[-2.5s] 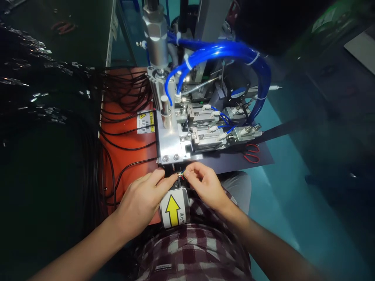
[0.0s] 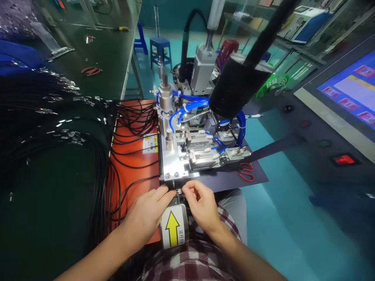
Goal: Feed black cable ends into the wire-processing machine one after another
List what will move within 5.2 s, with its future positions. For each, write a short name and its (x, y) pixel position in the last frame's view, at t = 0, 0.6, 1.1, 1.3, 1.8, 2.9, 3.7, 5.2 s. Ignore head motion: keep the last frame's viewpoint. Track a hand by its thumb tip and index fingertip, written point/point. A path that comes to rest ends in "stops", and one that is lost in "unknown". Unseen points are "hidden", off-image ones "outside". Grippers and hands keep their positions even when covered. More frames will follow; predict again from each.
black cable with stripped end: (176, 191) (176, 191) (176, 190) (173, 191) (170, 191) (172, 191) (159, 192) (139, 184)
left hand: (163, 199)/(176, 193) (160, 208)/(175, 192) (164, 207)/(177, 192) (165, 202)/(173, 193) (158, 198)/(166, 194) (165, 209)/(176, 194) (147, 217)/(152, 195) (143, 195)/(152, 181)
right hand: (185, 188)/(184, 193) (182, 186)/(184, 192) (182, 185)/(185, 194) (182, 186)/(185, 193) (183, 186)/(185, 193) (183, 185)/(184, 192) (183, 186)/(184, 192) (200, 205)/(197, 208)

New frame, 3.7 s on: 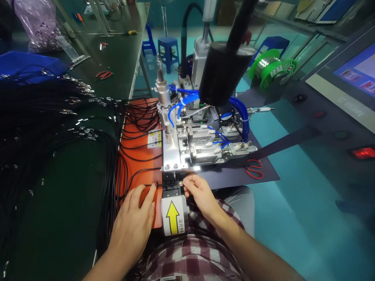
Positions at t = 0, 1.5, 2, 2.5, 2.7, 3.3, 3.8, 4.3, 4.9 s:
black cable with stripped end: (163, 185) (145, 176) stops
black cable with stripped end: hidden hidden hidden (153, 214) (156, 218) (179, 200) (177, 199) (181, 207) (180, 202)
left hand: (150, 205)/(154, 186) (145, 184)/(155, 173) (118, 236)/(121, 244) (132, 219)/(144, 216) (145, 228)/(152, 222) (183, 200)/(185, 198) (186, 199)/(177, 203) (185, 211)/(182, 214) (183, 204)/(177, 209)
right hand: (183, 178)/(185, 185) (201, 198)/(198, 201) (217, 192)/(214, 197) (181, 228)/(179, 206) (185, 207)/(182, 207) (191, 195)/(189, 190) (183, 199)/(185, 200) (186, 199)/(186, 203) (184, 203)/(187, 206)

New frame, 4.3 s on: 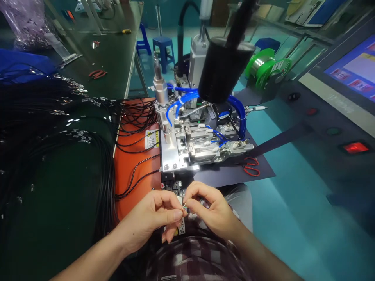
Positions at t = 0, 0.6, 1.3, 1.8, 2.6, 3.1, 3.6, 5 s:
black cable with stripped end: (182, 208) (180, 203) (180, 203) (181, 204) (180, 202) stops
left hand: (186, 212)/(182, 215) (184, 205)/(177, 210) (183, 204)/(175, 208) (183, 206)/(175, 209) (181, 200)/(183, 203) (182, 201)/(176, 204) (182, 201)/(177, 203) (181, 201)/(178, 206)
right hand: (186, 199)/(186, 204) (185, 203)/(187, 206) (187, 204)/(187, 206) (186, 203)/(187, 210) (180, 205)/(183, 212) (177, 211)/(180, 221) (180, 207)/(180, 212) (184, 201)/(183, 202)

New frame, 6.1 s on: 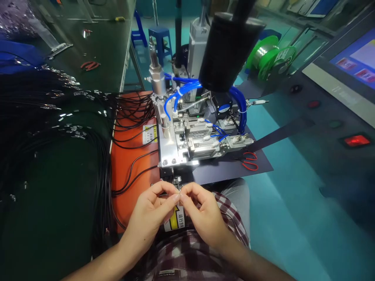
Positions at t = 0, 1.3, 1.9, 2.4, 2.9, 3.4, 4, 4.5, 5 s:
black cable with stripped end: (179, 195) (181, 198) (182, 198) (182, 194) (181, 193) (176, 181) (173, 180) (177, 179) (178, 178)
left hand: (179, 194)/(177, 197) (181, 198)/(177, 196) (185, 196)/(183, 195) (183, 191)/(182, 198) (181, 191)/(180, 198) (167, 186)/(174, 185) (165, 183)/(167, 183) (165, 186)/(176, 180) (163, 186)/(176, 179)
right hand: (180, 194)/(181, 201) (181, 195)/(184, 202) (183, 193)/(186, 200) (184, 194)/(186, 203) (183, 191)/(186, 198) (185, 176)/(189, 183) stops

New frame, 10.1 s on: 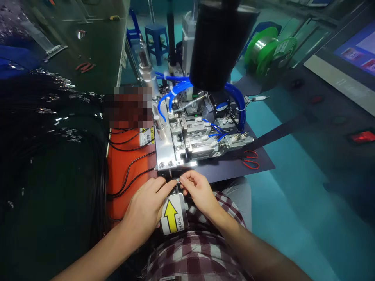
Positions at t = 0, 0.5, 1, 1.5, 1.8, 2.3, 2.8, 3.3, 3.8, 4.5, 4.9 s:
black cable with stripped end: (176, 181) (162, 183) (156, 185) (156, 186) (159, 185) (155, 186) (152, 180) (137, 168) stops
black cable with stripped end: hidden hidden hidden hidden hidden hidden hidden hidden (166, 203) (167, 215) (178, 197)
left hand: (165, 193)/(176, 183) (149, 195)/(153, 186) (122, 201)/(140, 191) (136, 207)/(155, 187) (140, 209)/(154, 188) (143, 210)/(151, 188) (141, 205)/(150, 185) (122, 234)/(142, 224) (124, 205)/(138, 190) (172, 220)/(178, 197) (177, 201)/(182, 190)
right hand: (179, 176)/(182, 182) (179, 177)/(182, 182) (179, 177)/(182, 182) (179, 177)/(182, 182) (183, 174)/(182, 180) (191, 176)/(189, 183) (197, 182)/(195, 189) (209, 185)/(206, 190) (193, 210)/(191, 195) (176, 205)/(178, 206) (189, 196)/(186, 203)

